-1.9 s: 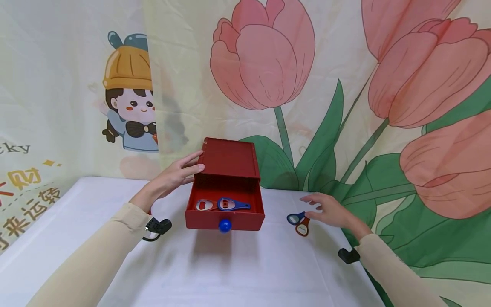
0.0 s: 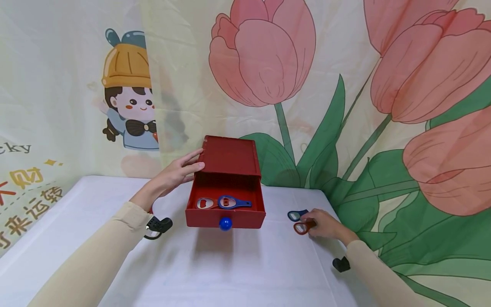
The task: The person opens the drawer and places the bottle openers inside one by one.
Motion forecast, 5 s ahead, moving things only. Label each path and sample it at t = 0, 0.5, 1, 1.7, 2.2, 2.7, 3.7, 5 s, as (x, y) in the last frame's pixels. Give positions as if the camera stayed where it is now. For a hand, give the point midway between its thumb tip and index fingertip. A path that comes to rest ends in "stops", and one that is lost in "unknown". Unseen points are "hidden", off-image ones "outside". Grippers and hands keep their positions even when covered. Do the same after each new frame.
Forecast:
red drawer with blue knob: (226, 215) (226, 215) (226, 215) (226, 215) (226, 215) (226, 215) (225, 215) (227, 198)
right hand: (304, 229) (299, 232) (298, 234) (299, 232) (292, 226) (257, 236) (226, 227) (224, 206)

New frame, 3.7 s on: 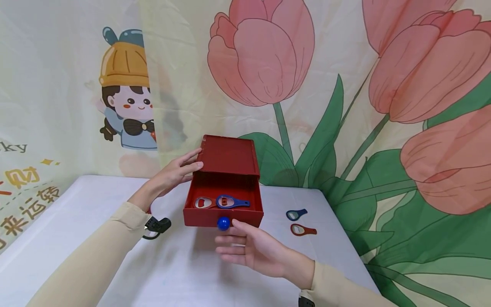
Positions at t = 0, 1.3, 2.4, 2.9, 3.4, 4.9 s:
red drawer with blue knob: (223, 215) (225, 197) (226, 183) stops
right hand: (224, 227) (223, 206) (223, 188) (224, 186) (231, 193) (218, 202)

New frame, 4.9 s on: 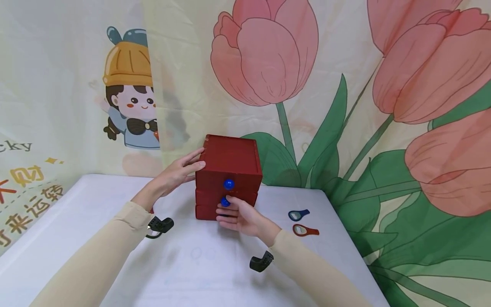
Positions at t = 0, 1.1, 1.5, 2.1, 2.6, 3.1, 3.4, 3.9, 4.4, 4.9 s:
red drawer with blue knob: (226, 200) (225, 203) (225, 205) (224, 214) (224, 220) (223, 225) (223, 229) stops
right hand: (221, 202) (220, 207) (219, 212) (218, 223) (218, 230) (217, 237) (217, 240) (217, 244) (219, 246) (245, 259)

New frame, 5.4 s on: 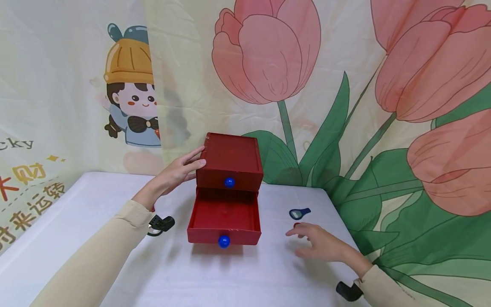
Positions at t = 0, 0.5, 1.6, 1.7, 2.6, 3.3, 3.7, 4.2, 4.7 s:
red bottle opener: (305, 229) (305, 229) (303, 231) (302, 229) (275, 210) (239, 206) (224, 209) (214, 212) (209, 216)
right hand: (289, 245) (302, 230) (299, 233) (298, 232) (270, 214) (235, 209) (220, 212) (210, 214) (204, 216)

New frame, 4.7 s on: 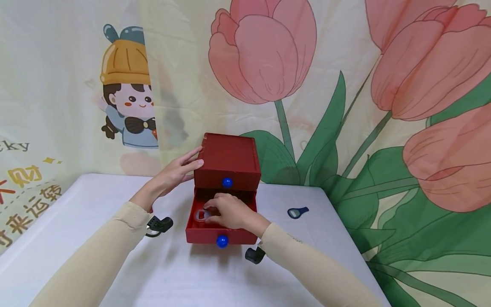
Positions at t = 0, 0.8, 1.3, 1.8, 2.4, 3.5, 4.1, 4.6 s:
right hand: (202, 217) (209, 215) (260, 209) (294, 202) (298, 211) (296, 217) (295, 217) (287, 213)

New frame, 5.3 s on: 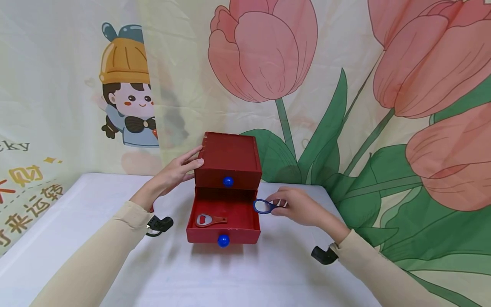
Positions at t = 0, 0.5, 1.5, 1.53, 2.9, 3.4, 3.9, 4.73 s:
blue bottle opener: (269, 206) (248, 206) (232, 215) stops
right hand: (268, 210) (247, 210) (230, 217) (231, 217) (265, 214) (258, 235) (234, 256) (217, 240)

